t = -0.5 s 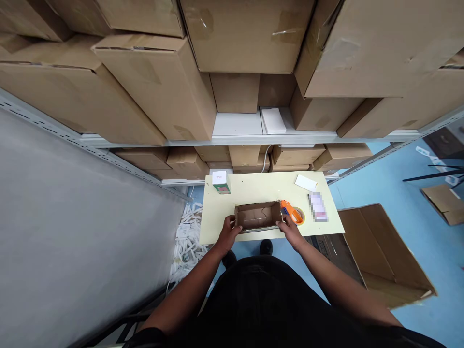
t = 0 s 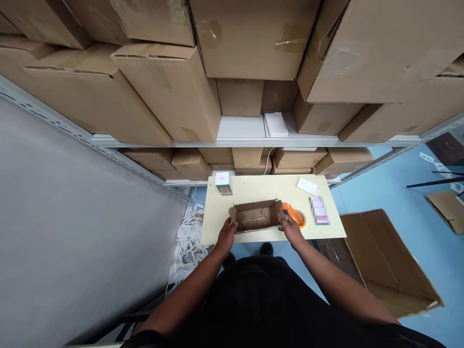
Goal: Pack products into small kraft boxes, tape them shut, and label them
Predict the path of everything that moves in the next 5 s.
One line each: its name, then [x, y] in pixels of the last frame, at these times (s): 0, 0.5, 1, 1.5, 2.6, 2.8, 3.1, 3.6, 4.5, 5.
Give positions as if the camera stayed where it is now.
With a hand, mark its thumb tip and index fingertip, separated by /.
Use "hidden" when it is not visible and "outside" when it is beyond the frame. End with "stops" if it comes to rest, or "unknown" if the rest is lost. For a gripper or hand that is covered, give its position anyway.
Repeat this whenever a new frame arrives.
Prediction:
small kraft box with white labels: [257, 216] [243, 224] outside outside outside outside outside hidden outside outside
left hand: [235, 222]/[232, 215] [220, 256]/[220, 245] outside unknown
right hand: [280, 218]/[277, 220] [267, 214]/[263, 212] [215, 306]/[214, 297] outside outside outside outside unknown

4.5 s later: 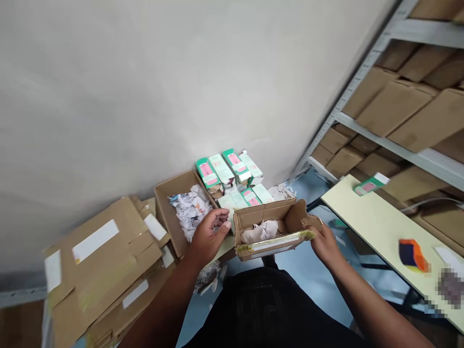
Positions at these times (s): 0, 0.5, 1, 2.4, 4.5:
small kraft box with white labels: [271, 230] [347, 220] [387, 207] [406, 192] [323, 184]
green and white product box: [370, 184] [370, 184] [370, 184] [387, 188] [304, 190]
wad of crumpled white paper: [260, 232] [339, 214] [380, 203] [403, 189] hidden
left hand: [231, 223]/[230, 212] [331, 207]/[327, 200] [374, 191]/[371, 191] [400, 166]/[390, 165] [317, 202]/[307, 195]
right hand: [307, 226]/[304, 226] [378, 236]/[372, 231] [406, 222]/[403, 222] [437, 194]/[426, 198] [344, 188]/[340, 188]

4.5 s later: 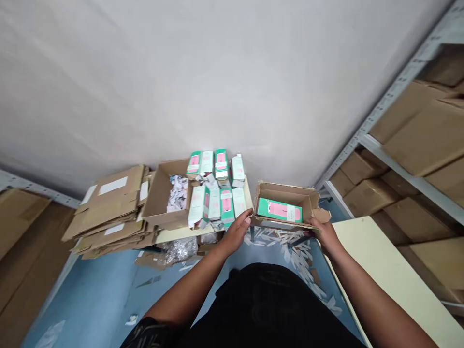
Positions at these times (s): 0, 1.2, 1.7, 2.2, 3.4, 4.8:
small kraft box with white labels: [285, 207] [226, 195] [224, 197] [222, 200] [402, 272] [398, 273]
green and white product box: [280, 210] [223, 197] [222, 200] [220, 203] [396, 274] [399, 272]
wad of crumpled white paper: hidden hidden [171, 192] [196, 199] [388, 270] hidden
right hand: [306, 219]/[305, 220] [244, 195]/[245, 197] unknown

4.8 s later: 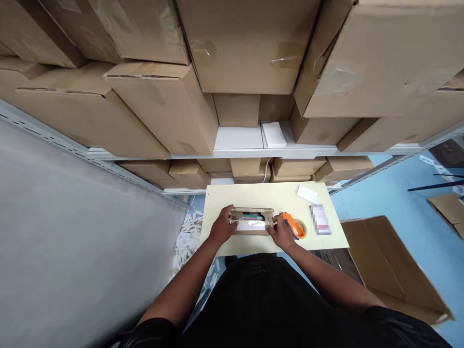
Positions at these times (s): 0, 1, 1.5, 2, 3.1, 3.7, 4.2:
orange and blue tape dispenser: [293, 226] [291, 220] [252, 224] [252, 225] [255, 221] [307, 225] [291, 227]
left hand: [236, 223]/[234, 207] [242, 221]/[245, 219] [239, 214]/[243, 218] [241, 217]/[243, 220] [240, 235]/[235, 215] stops
right hand: [268, 227]/[273, 223] [293, 227]/[296, 230] [253, 222]/[264, 228] [253, 223]/[263, 228] [250, 218]/[261, 221] [300, 220]/[312, 228] [281, 219]/[292, 226]

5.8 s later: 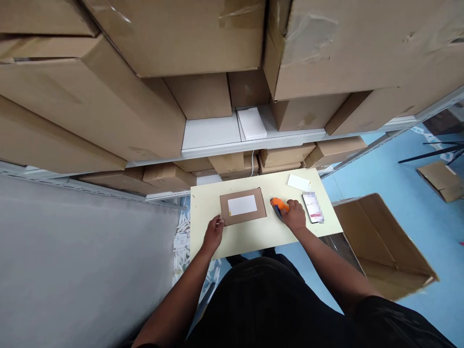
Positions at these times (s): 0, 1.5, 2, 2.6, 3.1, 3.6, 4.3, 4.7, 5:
orange and blue tape dispenser: [281, 208] [288, 231] [272, 236] [268, 220] [265, 208] [268, 216] [272, 229] [264, 200] [269, 217]
left hand: [222, 219]/[222, 216] [272, 193]/[270, 195] [266, 196]/[266, 195] [228, 234]/[230, 203] [242, 233]/[237, 213] [252, 228]/[243, 208] [243, 219]/[232, 200] [242, 231]/[239, 210] [243, 224]/[237, 206]
right hand: [282, 207]/[285, 205] [292, 221]/[292, 230] [275, 223]/[273, 233] [270, 209]/[266, 215] [263, 197]/[262, 206] unknown

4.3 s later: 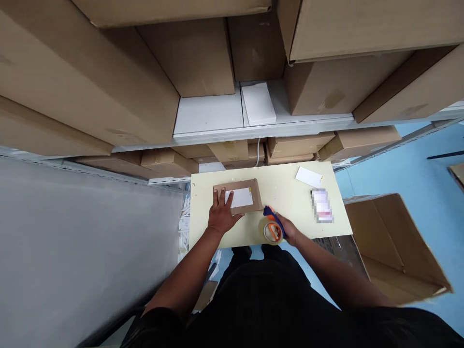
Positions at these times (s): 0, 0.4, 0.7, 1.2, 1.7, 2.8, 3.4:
small kraft box with white labels: [238, 197] [239, 198] [240, 197] [236, 199] [235, 198] [247, 202] [245, 201]
orange and blue tape dispenser: [273, 225] [267, 195] [271, 213] [272, 201] [273, 226] [270, 246] [293, 220]
left hand: [243, 214]/[232, 192] [241, 226]/[238, 203] [242, 219]/[236, 199] [243, 226]/[242, 206] [246, 213]/[238, 193] [257, 225]/[249, 201] [250, 219]/[246, 202]
right hand: [275, 211]/[267, 218] [268, 182]/[266, 190] [272, 199]/[267, 206] [274, 190]/[269, 197] [273, 209]/[267, 216] [258, 228]/[260, 231] [297, 218]/[298, 221]

